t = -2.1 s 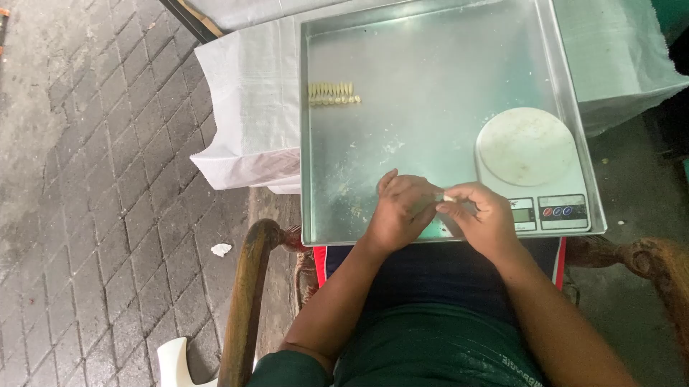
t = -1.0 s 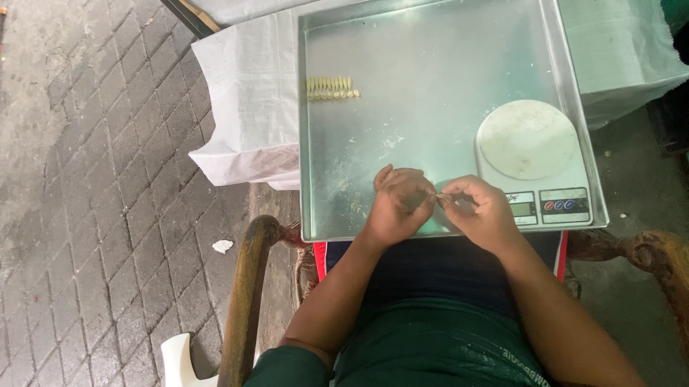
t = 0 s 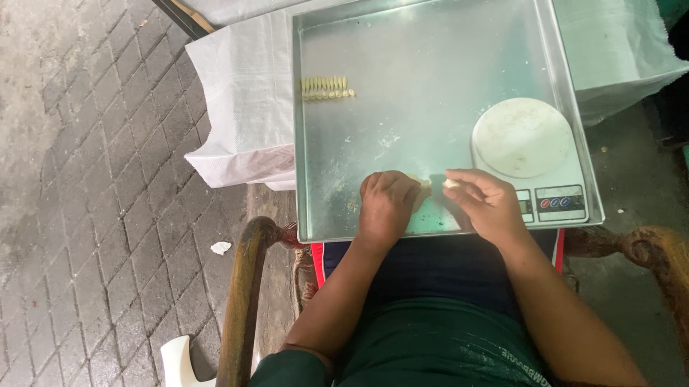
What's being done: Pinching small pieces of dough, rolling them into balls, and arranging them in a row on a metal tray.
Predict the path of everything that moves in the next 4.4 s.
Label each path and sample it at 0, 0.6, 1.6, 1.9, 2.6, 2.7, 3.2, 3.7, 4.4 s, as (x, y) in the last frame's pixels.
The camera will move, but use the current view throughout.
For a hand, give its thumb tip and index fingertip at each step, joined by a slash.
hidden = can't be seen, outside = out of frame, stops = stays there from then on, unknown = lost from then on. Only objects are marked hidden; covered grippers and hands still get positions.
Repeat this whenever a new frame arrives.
left hand: (413, 190)/(410, 192) (409, 182)/(410, 178) (417, 187)/(417, 181) stops
right hand: (448, 188)/(447, 177) (449, 182)/(441, 180) (452, 177)/(444, 189) (460, 178)/(444, 162) (446, 182)/(443, 179) (442, 186)/(443, 193) (447, 181)/(447, 173) (448, 185)/(445, 187) (448, 180)/(442, 176)

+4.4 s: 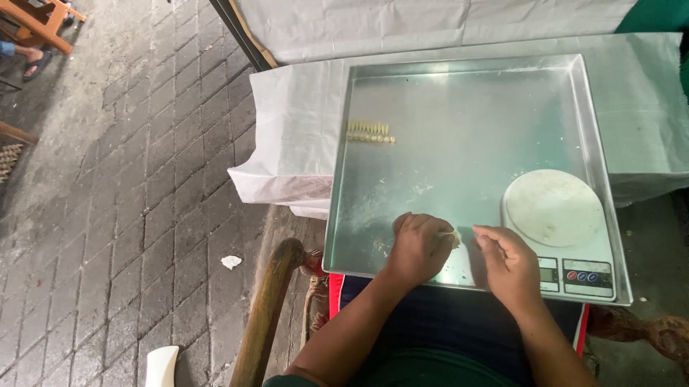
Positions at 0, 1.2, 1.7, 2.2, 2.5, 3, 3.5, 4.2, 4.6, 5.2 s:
large lump of dough: (453, 239) hidden (453, 233) (443, 233) (447, 235) (441, 236) (440, 234) (440, 238) (432, 243) (432, 243)
left hand: (448, 239)/(450, 233) (454, 237)/(458, 234) (460, 246)/(461, 244) (447, 239)/(439, 235) (446, 240)/(441, 236) (445, 239)/(438, 224) (449, 235)/(440, 220) (439, 239)/(449, 217) (421, 266)/(484, 228) (467, 278)/(476, 214)
right hand: (481, 234)/(475, 229) (478, 238)/(474, 222) (466, 248)/(461, 240) (483, 237)/(480, 232) (489, 234)/(481, 231) (484, 233)/(485, 229) (482, 235)/(479, 234) (461, 247)/(462, 243) (443, 270)/(447, 274) (506, 261)/(497, 211)

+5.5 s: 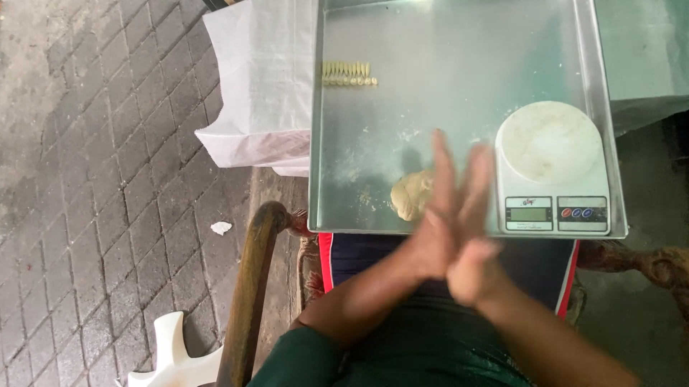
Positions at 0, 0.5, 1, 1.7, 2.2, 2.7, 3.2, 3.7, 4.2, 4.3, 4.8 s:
small dough piece: hidden hidden hidden (418, 224) (460, 197) (461, 214) (463, 213) (465, 210) (470, 215) (469, 215) (461, 219)
left hand: (435, 212)/(437, 132) (424, 200)/(436, 143) (404, 214)/(446, 157) (365, 168)/(435, 142) (453, 208)/(454, 201) (452, 208)/(451, 208) (451, 212)/(455, 204) (455, 213)/(459, 207) (463, 222)/(462, 213) (462, 221)/(462, 214) (455, 219)/(452, 215)
right hand: (514, 206)/(463, 177) (505, 158)/(482, 148) (547, 167)/(486, 111) (422, 232)/(424, 219) (471, 213)/(476, 207) (463, 224)/(470, 215) (465, 223)/(473, 209) (468, 222)/(469, 217) (473, 223)/(474, 211) (471, 224)/(470, 213) (469, 227)/(468, 218)

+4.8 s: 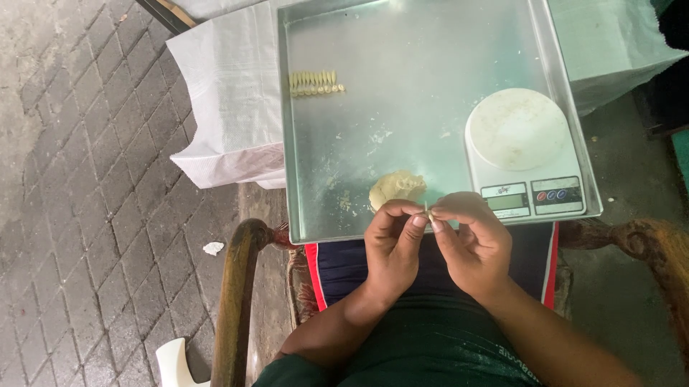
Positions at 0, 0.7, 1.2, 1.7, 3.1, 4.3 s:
left hand: (423, 216)/(421, 211) (427, 217)/(425, 209) (427, 217)/(426, 208) (452, 224)/(427, 208) (432, 231)/(413, 219) (424, 225)/(423, 222)

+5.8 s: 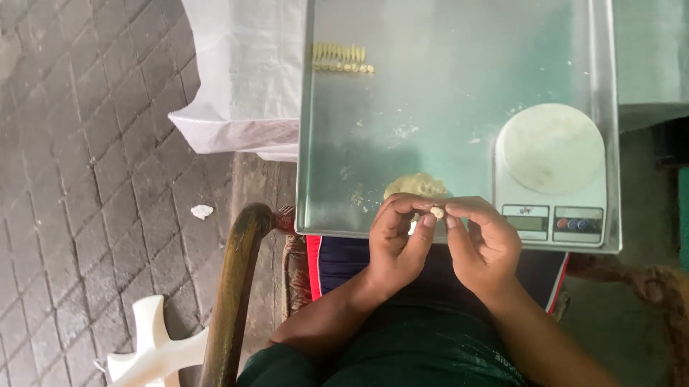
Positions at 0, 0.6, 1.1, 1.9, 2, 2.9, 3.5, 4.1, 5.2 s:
large lump of dough: (416, 189) (416, 189) (413, 196) (423, 198) (423, 198) (436, 187) (428, 186) stops
small dough piece: (437, 213) (411, 191) (399, 116) (376, 69) stops
small dough piece: hidden hidden hidden hidden hidden hidden (444, 196) (554, 167) (462, 190)
left hand: (430, 214)/(429, 204) (405, 195)/(398, 184) (377, 180)/(375, 170) (391, 178)/(388, 174) (391, 178)/(389, 173) (427, 204)/(410, 171) (433, 199)/(428, 181) (434, 205)/(428, 174) (437, 207)/(430, 173)
right hand: (450, 217)/(448, 209) (416, 195)/(413, 185) (400, 122)/(405, 114) (381, 70)/(379, 65) (382, 71)/(379, 65) (419, 195)/(421, 171) (445, 195)/(448, 187) (580, 172)/(570, 156) (462, 194)/(458, 183)

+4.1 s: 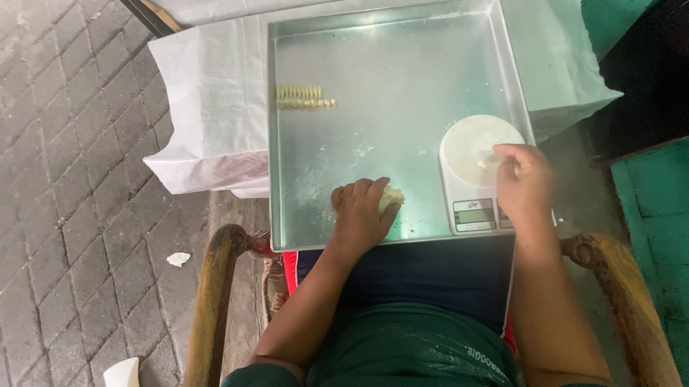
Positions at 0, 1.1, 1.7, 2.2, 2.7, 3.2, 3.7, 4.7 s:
small dough piece: (483, 162) (411, 189) hidden hidden hidden (409, 194) (411, 194) (415, 194)
left hand: (394, 209)/(385, 183) (396, 209)/(385, 180) (396, 207)/(386, 179) (394, 206)/(385, 180) (395, 209)/(384, 182) (394, 210)/(384, 183) (394, 209)/(383, 181) (391, 197)/(379, 170)
right hand: (503, 163)/(493, 151) (412, 192)/(407, 183) (421, 184)/(415, 192) (413, 192)/(409, 196) (416, 190)/(408, 191) (419, 189)/(410, 188) (411, 194)/(408, 192) (413, 193)/(412, 188)

